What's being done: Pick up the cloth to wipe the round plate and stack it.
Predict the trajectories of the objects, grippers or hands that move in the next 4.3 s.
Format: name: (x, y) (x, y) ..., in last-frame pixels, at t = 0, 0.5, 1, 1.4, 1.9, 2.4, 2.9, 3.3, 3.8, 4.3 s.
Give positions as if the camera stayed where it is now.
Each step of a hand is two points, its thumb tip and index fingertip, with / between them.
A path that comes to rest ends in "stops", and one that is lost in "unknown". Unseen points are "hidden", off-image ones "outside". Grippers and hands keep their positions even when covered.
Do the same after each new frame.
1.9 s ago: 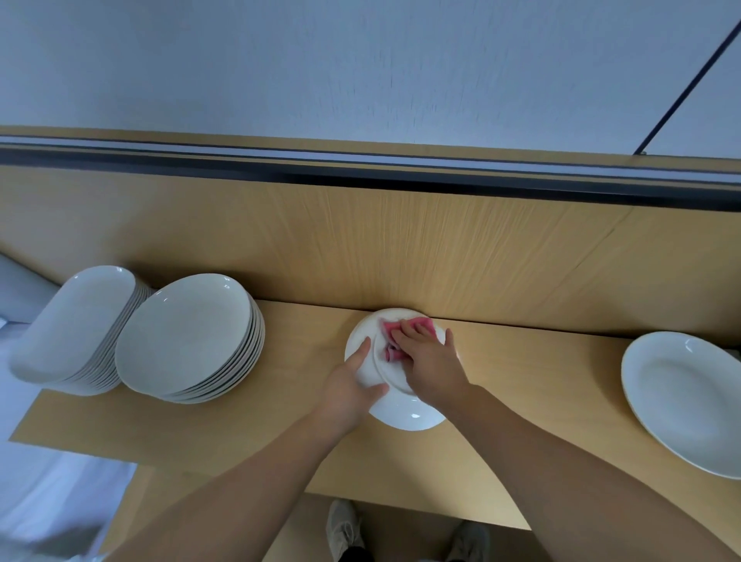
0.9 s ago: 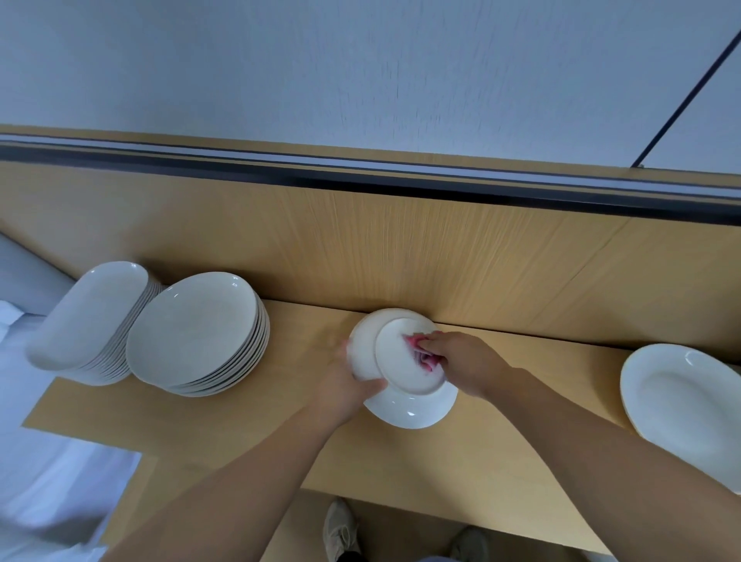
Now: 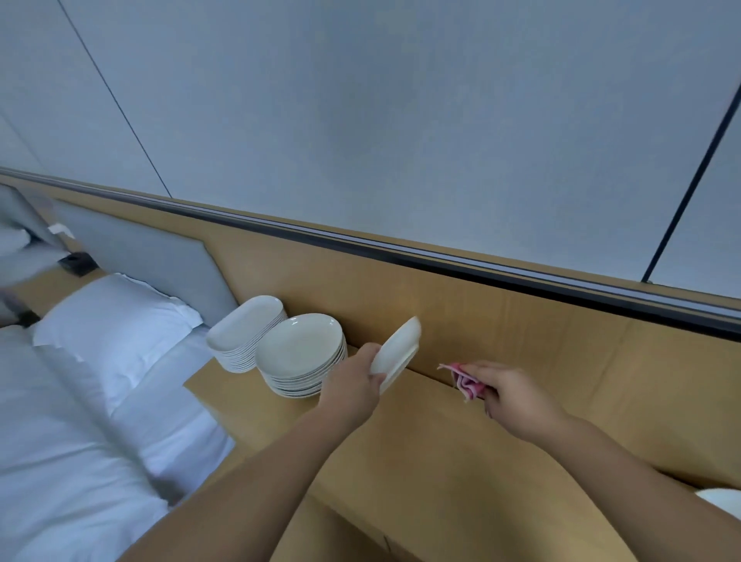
pink cloth: (465, 381) (419, 363) (391, 355) (388, 361) (551, 442) outside outside (726, 542) (501, 448) (444, 419)
round white plate: (396, 353) (302, 336) (296, 340) stops
round white plate: (722, 499) (722, 499) (722, 499) (722, 499) (722, 499) (722, 499) outside (676, 528) (476, 463) (435, 449)
left hand: (380, 367)/(381, 348) (296, 363)/(315, 343) (286, 365)/(306, 351) (312, 362)/(314, 361) (475, 403)/(469, 403) (684, 519)/(673, 497) (697, 522)/(706, 522) (587, 476)/(593, 469) (427, 434)/(438, 429) (400, 433)/(402, 426)
right hand: (492, 387)/(455, 373) (441, 367)/(408, 356) (414, 365)/(375, 349) (410, 373)/(373, 354) (581, 476)/(531, 428) outside outside outside/(702, 511) (527, 469)/(489, 427) (459, 427)/(434, 411)

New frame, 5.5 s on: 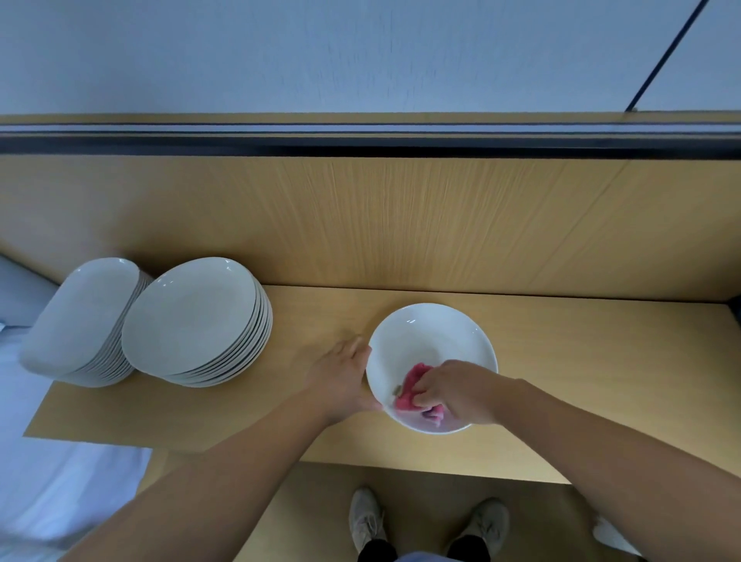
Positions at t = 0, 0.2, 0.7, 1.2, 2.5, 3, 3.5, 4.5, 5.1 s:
pink cloth: (415, 390) (405, 343) (435, 334) (450, 394) (554, 342) (563, 291) (480, 278) (428, 322) (418, 312)
round white plate: (431, 366) (432, 368) (429, 368) (430, 366) (438, 360) (507, 316) (430, 338) (393, 351) (410, 359)
left hand: (391, 402)/(376, 340) (391, 401)/(384, 364) (389, 399)/(387, 375) (386, 405)/(376, 389) (460, 406)/(465, 381) (481, 308)/(466, 314) (411, 317)/(405, 281) (372, 364)/(357, 314) (388, 375)/(370, 319)
right hand: (436, 403)/(429, 411) (430, 359)/(406, 360) (447, 351)/(429, 341) (472, 430)/(441, 402) (570, 346)/(544, 359) (568, 294)/(542, 298) (489, 287)/(459, 285) (433, 328)/(418, 299) (433, 318)/(398, 306)

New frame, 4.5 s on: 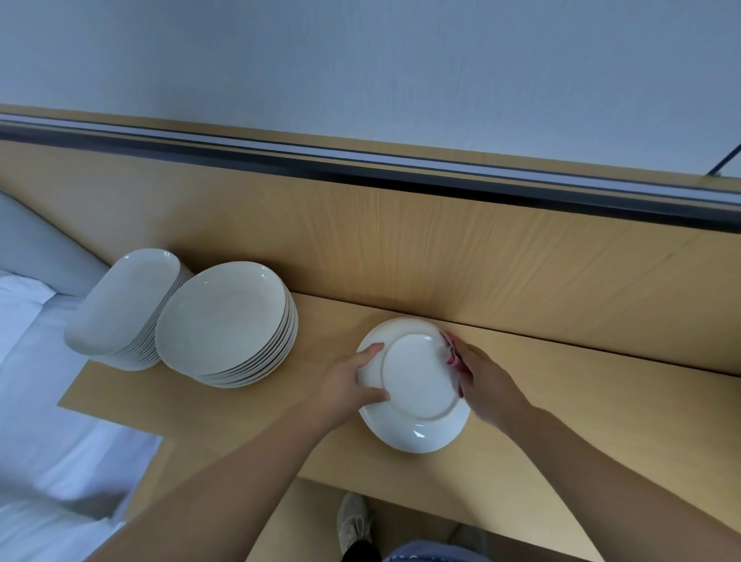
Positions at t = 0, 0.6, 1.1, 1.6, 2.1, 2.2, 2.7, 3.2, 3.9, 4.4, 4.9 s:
pink cloth: (454, 358) (444, 345) (473, 388) (467, 358) (487, 376) (487, 373) (489, 391) (429, 354) (479, 366) (525, 366) (494, 370)
round white plate: (413, 384) (433, 396) (432, 412) (436, 392) (441, 378) (441, 375) (443, 380) (448, 393) (455, 390) (492, 416) (430, 374)
left hand: (391, 395)/(382, 340) (406, 409)/(394, 346) (409, 429)/(392, 365) (408, 399)/(391, 349) (413, 381)/(392, 344) (413, 379)/(394, 340) (418, 388)/(400, 346) (424, 398)/(407, 352) (436, 391)/(410, 347) (453, 379)/(448, 367) (383, 378)/(377, 351)
right hand: (458, 365)/(446, 332) (459, 354)/(425, 336) (476, 401)/(461, 365) (474, 363)/(452, 337) (497, 396)/(480, 352) (499, 389)/(479, 347) (502, 406)/(475, 370) (440, 383)/(426, 360) (498, 377)/(467, 369) (557, 380)/(504, 352) (527, 377)/(469, 370)

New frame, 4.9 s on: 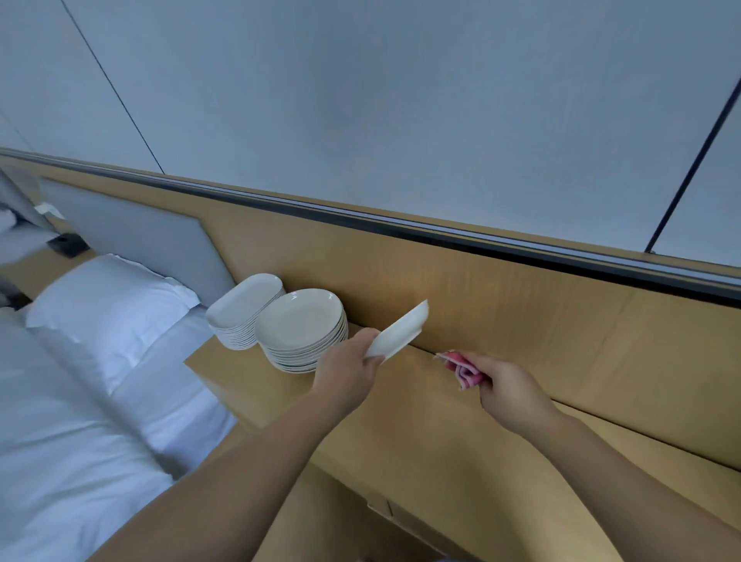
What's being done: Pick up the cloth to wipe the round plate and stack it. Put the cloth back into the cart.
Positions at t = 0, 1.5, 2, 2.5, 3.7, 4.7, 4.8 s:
pink cloth: (462, 367) (367, 358) (423, 367) (531, 534) hidden hidden hidden
round white plate: (398, 331) (291, 314) stops
left hand: (379, 349)/(380, 334) (287, 345)/(284, 353) (388, 358)/(392, 343) (577, 548)/outside unknown
right hand: (491, 383)/(440, 359) (389, 373)/(351, 354) (451, 393)/(403, 355) outside/(546, 500) unknown

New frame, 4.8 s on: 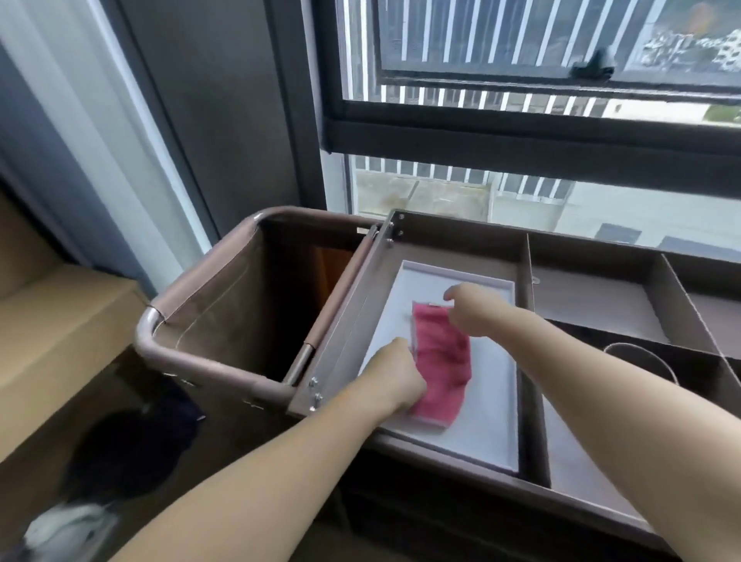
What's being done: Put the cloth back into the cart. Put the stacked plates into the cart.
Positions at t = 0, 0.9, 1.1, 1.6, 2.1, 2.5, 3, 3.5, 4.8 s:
pink cloth: (441, 362) (424, 372) stops
left hand: (412, 376)/(411, 360) (66, 390)/(68, 373) outside outside outside outside outside outside outside
right hand: (461, 308)/(454, 304) (165, 302)/(157, 274) outside outside outside outside outside outside outside

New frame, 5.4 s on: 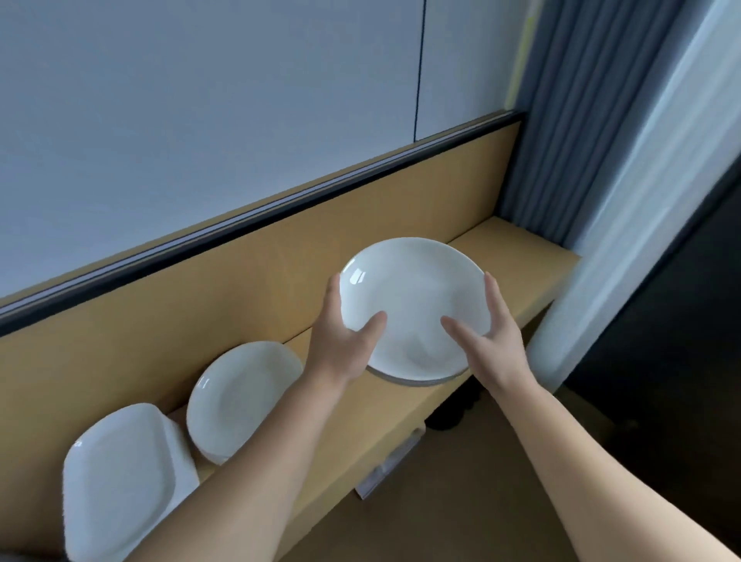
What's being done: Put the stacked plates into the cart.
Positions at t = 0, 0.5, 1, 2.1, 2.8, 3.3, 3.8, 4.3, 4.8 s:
stack of round white plates: (413, 311) outside hidden outside outside outside outside outside hidden
left hand: (379, 312)/(344, 270) outside unknown
right hand: (446, 315)/(489, 270) outside unknown

